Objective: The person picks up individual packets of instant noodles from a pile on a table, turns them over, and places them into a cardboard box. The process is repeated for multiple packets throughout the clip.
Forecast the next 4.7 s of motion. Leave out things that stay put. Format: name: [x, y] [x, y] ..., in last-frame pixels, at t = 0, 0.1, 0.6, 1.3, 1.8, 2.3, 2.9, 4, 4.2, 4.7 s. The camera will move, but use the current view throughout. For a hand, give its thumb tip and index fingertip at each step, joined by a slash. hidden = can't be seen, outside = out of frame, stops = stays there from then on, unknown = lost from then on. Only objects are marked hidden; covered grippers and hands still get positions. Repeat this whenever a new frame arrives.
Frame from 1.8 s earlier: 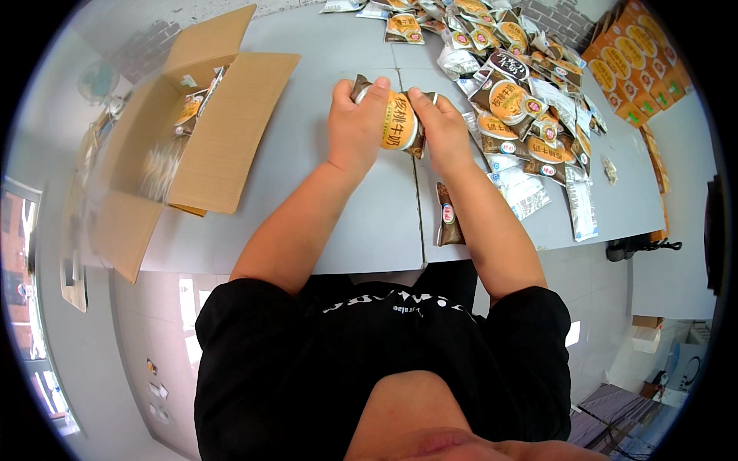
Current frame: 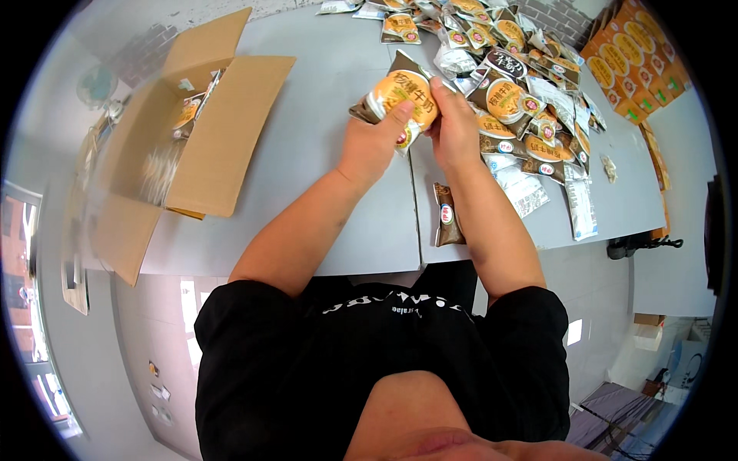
brown and orange packet with white back: [401, 99] [416, 108] [414, 107] [390, 90] [434, 103] [415, 109] [412, 116] [407, 111] [387, 108] [364, 119]
left hand: [408, 101]/[407, 93] [424, 114]/[416, 106] [421, 111]/[412, 103] [395, 107]/[386, 89] [421, 141]/[425, 101] [416, 118]/[414, 127] [422, 133]/[411, 126] [412, 127]/[403, 126] [390, 116]/[381, 120] [347, 80]/[363, 84]
right hand: [438, 81]/[430, 94] [449, 78]/[432, 87] [445, 78]/[431, 93] [435, 79]/[417, 100] [443, 82]/[426, 81] [415, 96]/[411, 91] [427, 89]/[413, 90] [428, 93]/[413, 91] [394, 103]/[391, 107] [362, 120]/[374, 117]

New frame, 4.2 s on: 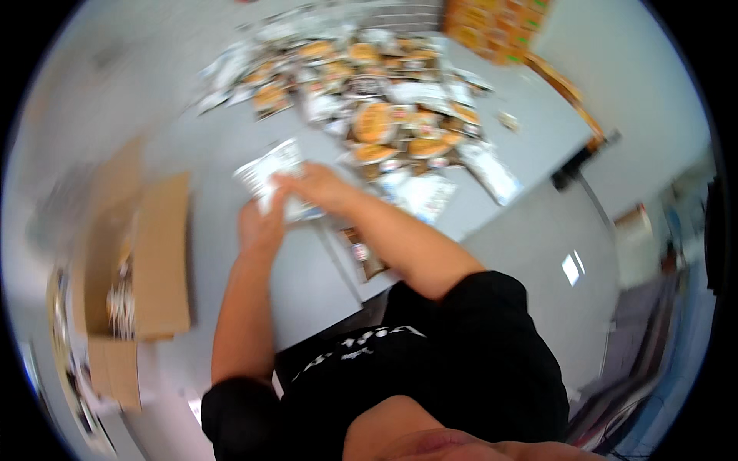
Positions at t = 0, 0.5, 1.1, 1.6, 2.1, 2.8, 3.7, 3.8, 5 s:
brown and orange packet with white back: [277, 182] [262, 201] [260, 192] [260, 192] [260, 183] [251, 186] [275, 193] [266, 185] [296, 191]
left hand: [280, 189]/[279, 194] [234, 174]/[250, 171] [230, 169]/[248, 167] [228, 168]/[250, 167] [226, 169]/[248, 168] [218, 175]/[231, 171] [247, 168]/[271, 172] [242, 168]/[262, 171] [273, 170]/[277, 175]
right hand: [279, 177]/[281, 179] [259, 204]/[270, 195] [257, 195]/[275, 192] [256, 201]/[274, 197] [258, 194]/[276, 191] [258, 210]/[280, 201] [269, 212]/[271, 212] [268, 208]/[272, 208] [296, 162]/[296, 170]

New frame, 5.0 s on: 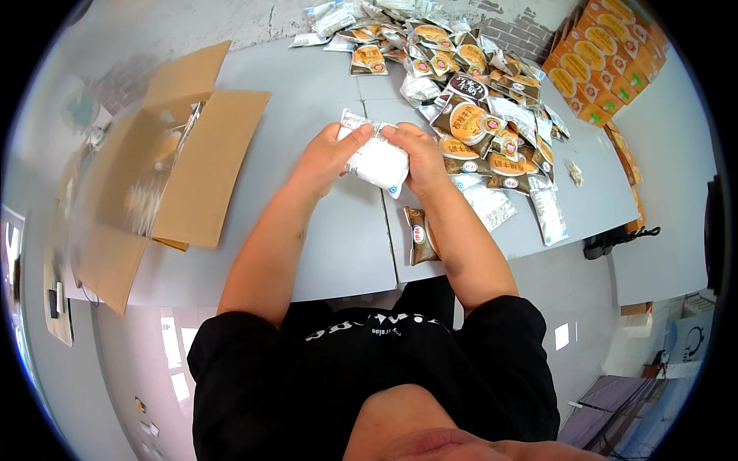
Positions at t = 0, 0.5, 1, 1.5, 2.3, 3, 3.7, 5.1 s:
brown and orange packet with white back: [376, 154] [360, 142] [362, 143] [371, 144] [356, 125] [369, 142] [331, 182] [159, 147]
left hand: [363, 125]/[360, 133] [337, 110]/[347, 119] [338, 111]/[350, 118] [346, 111]/[360, 121] [341, 112]/[346, 106] [367, 124]/[368, 130] [332, 182]/[322, 160] [162, 132]/[162, 141]
right hand: [389, 127]/[384, 135] [362, 147]/[353, 156] [362, 157]/[352, 154] [370, 141]/[362, 135] [385, 124]/[377, 120] [381, 128]/[375, 132] [376, 134]/[366, 151] [363, 171]/[371, 180]

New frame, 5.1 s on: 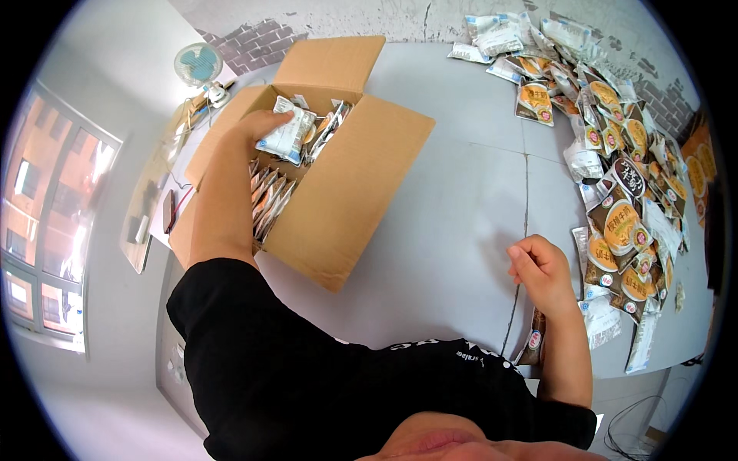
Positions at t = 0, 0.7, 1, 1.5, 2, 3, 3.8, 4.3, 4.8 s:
brown and orange packet with white back: [287, 130] [293, 137] [297, 132] [301, 134] [305, 129] hidden hidden hidden hidden
brown and orange packet with white back: [535, 101] [535, 101] [535, 101] [535, 101] [535, 101] [532, 99] [524, 122] [554, 228] [523, 241]
left hand: [293, 115]/[292, 123] [308, 129]/[301, 130] [301, 119]/[292, 111] [314, 117]/[302, 124] [317, 116]/[305, 129] [537, 131]/[526, 100] [512, 112]/[509, 117] [516, 246]/[529, 219] [527, 249]/[523, 229]
right hand: [511, 250]/[514, 260] [511, 255]/[513, 263] [511, 254]/[513, 262] [507, 254]/[510, 264] [506, 250]/[509, 260] [492, 249]/[495, 252] [542, 197]/[524, 211] [565, 206]/[549, 195] [531, 231]/[536, 211]

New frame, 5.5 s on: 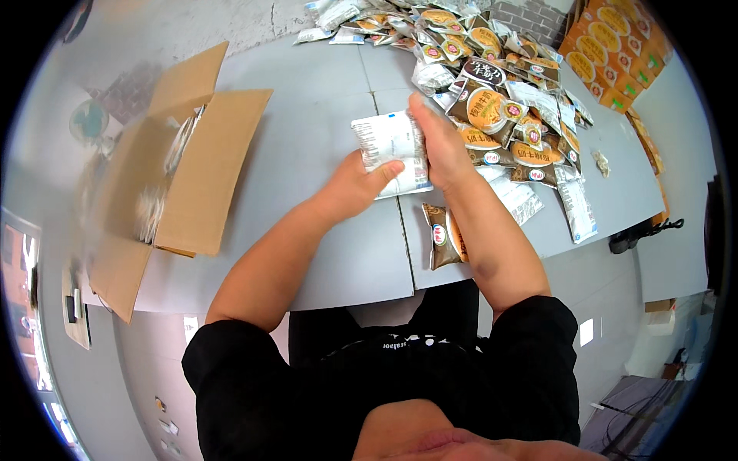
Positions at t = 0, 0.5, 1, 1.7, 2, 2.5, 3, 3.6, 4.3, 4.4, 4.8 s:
brown and orange packet with white back: [393, 153] [394, 155] [392, 155] [375, 150] [371, 165] [372, 165] [372, 161] [365, 138] [372, 145] [381, 143] [386, 155]
left hand: [400, 165]/[401, 150] [406, 167]/[405, 149] [401, 165]/[401, 150] [357, 117]/[370, 124] [339, 112]/[362, 129] [341, 111]/[366, 130] [335, 109]/[364, 130] [326, 111]/[365, 117] [366, 140]/[336, 97] [375, 142]/[349, 101] [389, 143]/[383, 137]
right hand: [408, 102]/[394, 116] [411, 102]/[398, 119] [411, 99]/[390, 116] [370, 146]/[370, 152] [359, 166]/[367, 169] [363, 160]/[365, 164] [366, 158]/[366, 157] [380, 150]/[374, 121] [389, 120]/[387, 124] stops

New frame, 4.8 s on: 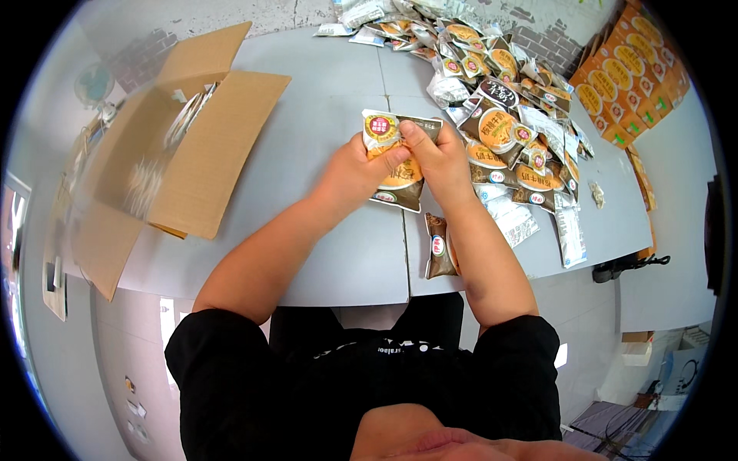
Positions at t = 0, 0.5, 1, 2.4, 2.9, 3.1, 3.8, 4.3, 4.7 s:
brown and orange packet with white back: [399, 159] [393, 156] [396, 157] [382, 151] [381, 156] [380, 162] [373, 177] [369, 182] [355, 150]
left hand: [402, 148]/[395, 142] [398, 137]/[388, 144] [391, 135]/[383, 145] [353, 103]/[374, 120] [348, 103]/[375, 122] [356, 108]/[377, 128] [395, 152]/[382, 138] [390, 141]/[364, 154] [332, 97]/[339, 120]
right hand: [406, 125]/[406, 129] [412, 118]/[404, 131] [416, 114]/[403, 131] [371, 168]/[372, 169] [368, 173]/[367, 173] [366, 175]/[367, 176] [359, 200]/[376, 202] [355, 201]/[370, 204] [372, 159]/[379, 166]

